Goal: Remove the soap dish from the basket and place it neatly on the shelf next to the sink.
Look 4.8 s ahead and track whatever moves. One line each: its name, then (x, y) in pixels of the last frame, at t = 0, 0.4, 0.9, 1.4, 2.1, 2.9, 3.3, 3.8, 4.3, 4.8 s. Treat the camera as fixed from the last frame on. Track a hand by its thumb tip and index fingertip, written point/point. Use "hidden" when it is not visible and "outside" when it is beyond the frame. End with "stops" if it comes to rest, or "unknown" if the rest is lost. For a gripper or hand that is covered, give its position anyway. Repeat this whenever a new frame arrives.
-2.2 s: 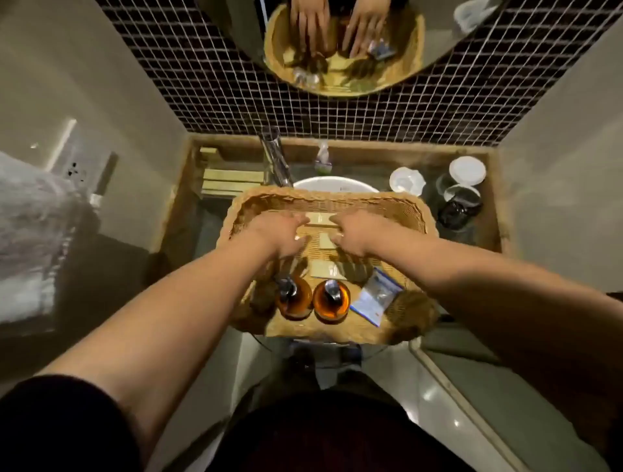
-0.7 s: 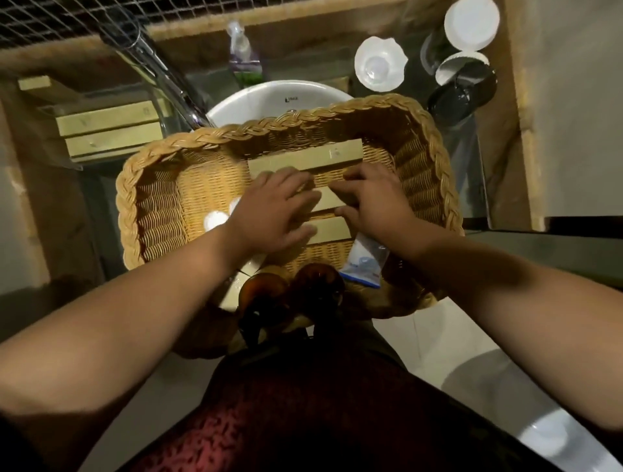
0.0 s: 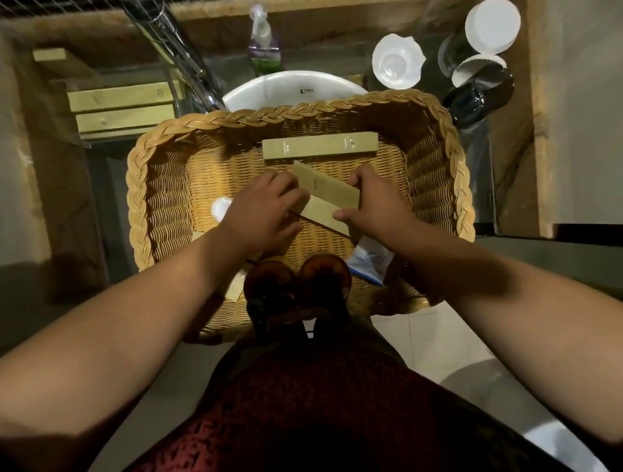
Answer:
long wide cream box: (333, 189) (339, 183) (337, 171) (279, 112) (211, 120) (225, 128) (222, 130) (105, 102) (79, 102) (104, 126)
long wide cream box: (319, 212) (325, 220) (328, 205) (199, 142) (99, 110) (131, 111) (117, 115) (83, 131) (83, 131) hidden
left hand: (302, 225)/(303, 191) (308, 229)/(308, 198) (297, 211)/(329, 182) (179, 177)/(199, 124) (79, 139)/(88, 86) (101, 121)/(121, 90) (135, 162)/(126, 111) (150, 214)/(137, 171) (177, 254)/(161, 210) (177, 258)/(166, 214)
right hand: (334, 216)/(351, 184) (351, 199)/(363, 167) (362, 200)/(347, 163) (332, 144)/(284, 107) (264, 160)/(197, 114) (283, 172)/(214, 122) (284, 178)/(215, 128) (177, 139)/(101, 99) (137, 114)/(61, 88) (121, 143)/(98, 130)

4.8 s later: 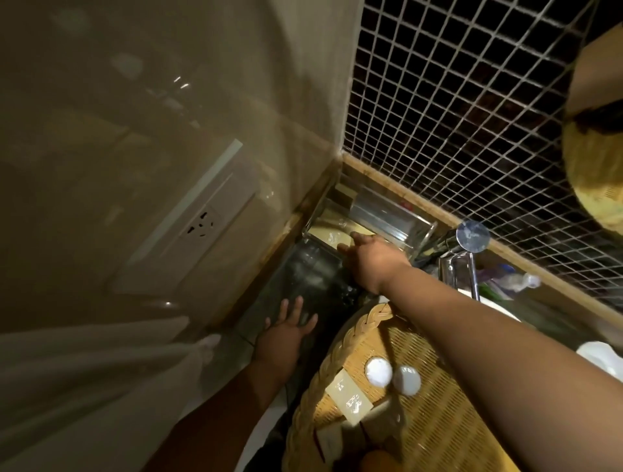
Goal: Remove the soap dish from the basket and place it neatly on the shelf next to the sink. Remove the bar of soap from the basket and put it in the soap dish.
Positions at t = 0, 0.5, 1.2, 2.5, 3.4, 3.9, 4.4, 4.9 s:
long wide cream box: (341, 238) (350, 236) (353, 244) stops
round white wrapped soap: (378, 372) (378, 372) (378, 372) (405, 369) (545, 404) outside (608, 381) (616, 387)
round white wrapped soap: (407, 381) (407, 381) (407, 381) (452, 408) (550, 443) outside outside outside
left hand: (291, 352)/(313, 312) (294, 354)/(313, 313) (343, 286)/(341, 251) (404, 387)/(416, 370) (503, 415)/(555, 409) outside (597, 380)/(608, 377) (610, 386)/outside
right hand: (349, 264)/(338, 241) (351, 283)/(343, 240) (377, 287)/(382, 246) (458, 452)/(448, 405) (541, 464)/(565, 434) outside outside outside

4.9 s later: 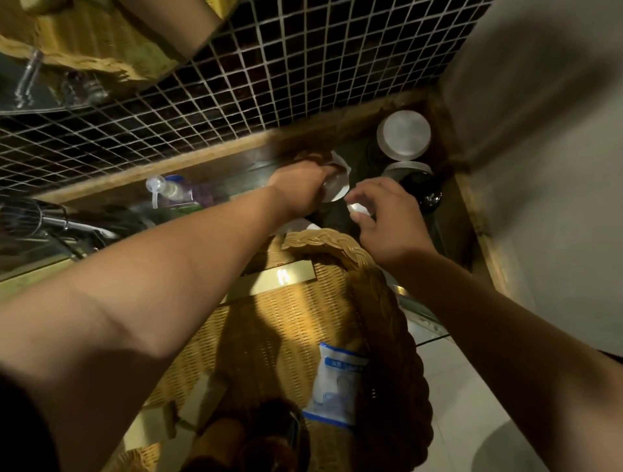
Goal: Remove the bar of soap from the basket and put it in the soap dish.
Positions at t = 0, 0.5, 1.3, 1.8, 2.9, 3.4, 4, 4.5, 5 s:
long narrow cream box: (268, 280) (268, 280) (268, 280) (268, 280) (255, 306) (238, 344) outside outside (13, 286)
round white wrapped soap: (359, 210) (318, 180) (320, 178) stops
left hand: (326, 186)/(337, 164) (287, 194)/(288, 176) (283, 199)/(279, 170) (279, 227)/(266, 182) (226, 346)/(230, 296) (225, 369)/(237, 332) outside outside (31, 322)/outside
right hand: (356, 213)/(346, 200) (328, 199)/(305, 178) (320, 204)/(317, 161) (320, 170)/(322, 120) (276, 345)/(258, 310) (272, 372)/(260, 340) (60, 343)/outside (49, 315)/outside (73, 297)/outside

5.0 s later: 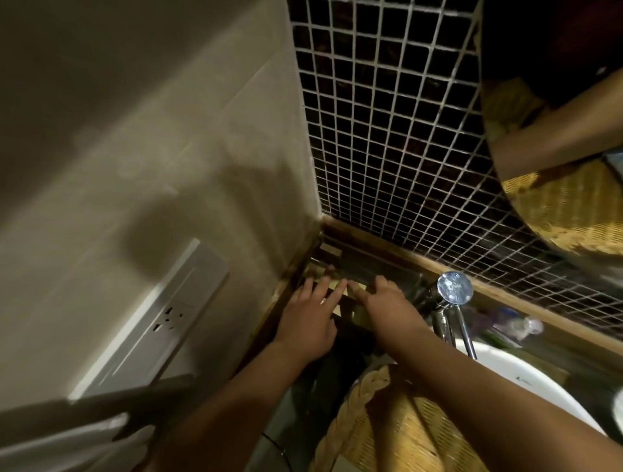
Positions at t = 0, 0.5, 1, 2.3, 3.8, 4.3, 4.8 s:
left hand: (334, 318)/(343, 275) (334, 316)/(344, 275) (340, 327)/(345, 277) (365, 337)/(370, 294) outside/(523, 467) outside/(465, 442) outside/(442, 424)
right hand: (373, 328)/(349, 274) (371, 323)/(352, 274) (337, 329)/(358, 285) (389, 372)/(397, 319) outside outside outside

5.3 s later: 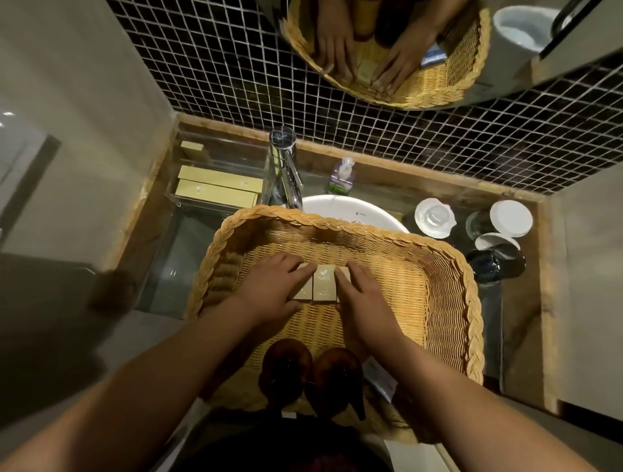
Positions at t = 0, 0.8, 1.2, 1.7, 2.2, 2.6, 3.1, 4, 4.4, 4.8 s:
small cream box: (344, 280) (301, 223) (231, 160) (219, 145) hidden hidden hidden hidden hidden hidden
small cream box: (303, 283) (255, 203) (193, 147) (192, 144) hidden hidden hidden hidden hidden hidden
left hand: (305, 302)/(317, 256) (270, 208)/(268, 168) (199, 162)/(197, 115) (205, 150)/(196, 128) (203, 149)/(197, 118) (197, 158)/(186, 133) (188, 161)/(177, 144) (199, 171)/(189, 140) (209, 190)/(194, 152) (203, 188)/(193, 164)
right hand: (340, 301)/(339, 266) (304, 245)/(306, 197) (238, 191)/(235, 119) (232, 168)/(214, 126) (221, 147)/(218, 128) (212, 155)/(204, 142) (209, 183)/(207, 158) (213, 190)/(211, 142) stops

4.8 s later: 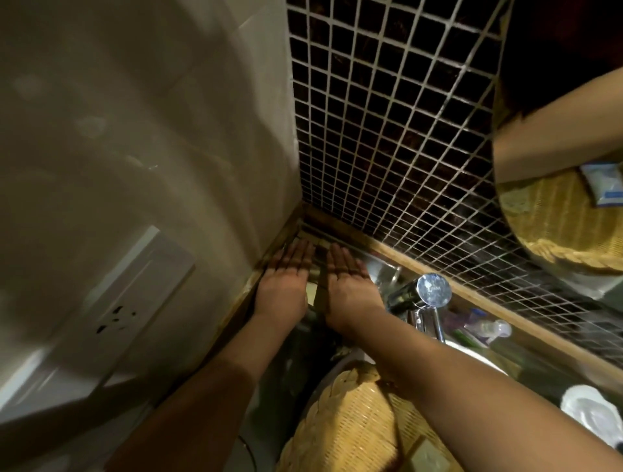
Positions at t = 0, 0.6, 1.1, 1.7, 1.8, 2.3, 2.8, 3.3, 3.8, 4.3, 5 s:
small cream box: (426, 457) (426, 457) (426, 457) (416, 460) outside (418, 453) (350, 274) (335, 261) (338, 257) (331, 250) (331, 250)
left hand: (307, 291)/(303, 259) (329, 289)/(323, 253) (416, 399)/(425, 355) outside/(435, 465) outside/(438, 471) outside/(444, 444) (353, 296)/(353, 253) (303, 285)/(303, 259) (311, 289)/(309, 248) (313, 293)/(307, 264) (316, 279)/(307, 248)
right hand: (314, 299)/(328, 247) (352, 324)/(347, 257) (430, 430)/(436, 354) outside/(446, 454) outside/(436, 462) outside/(439, 449) (363, 284)/(354, 258) (341, 279)/(336, 265) (343, 272)/(342, 275) (326, 302)/(337, 255) (324, 302)/(334, 250)

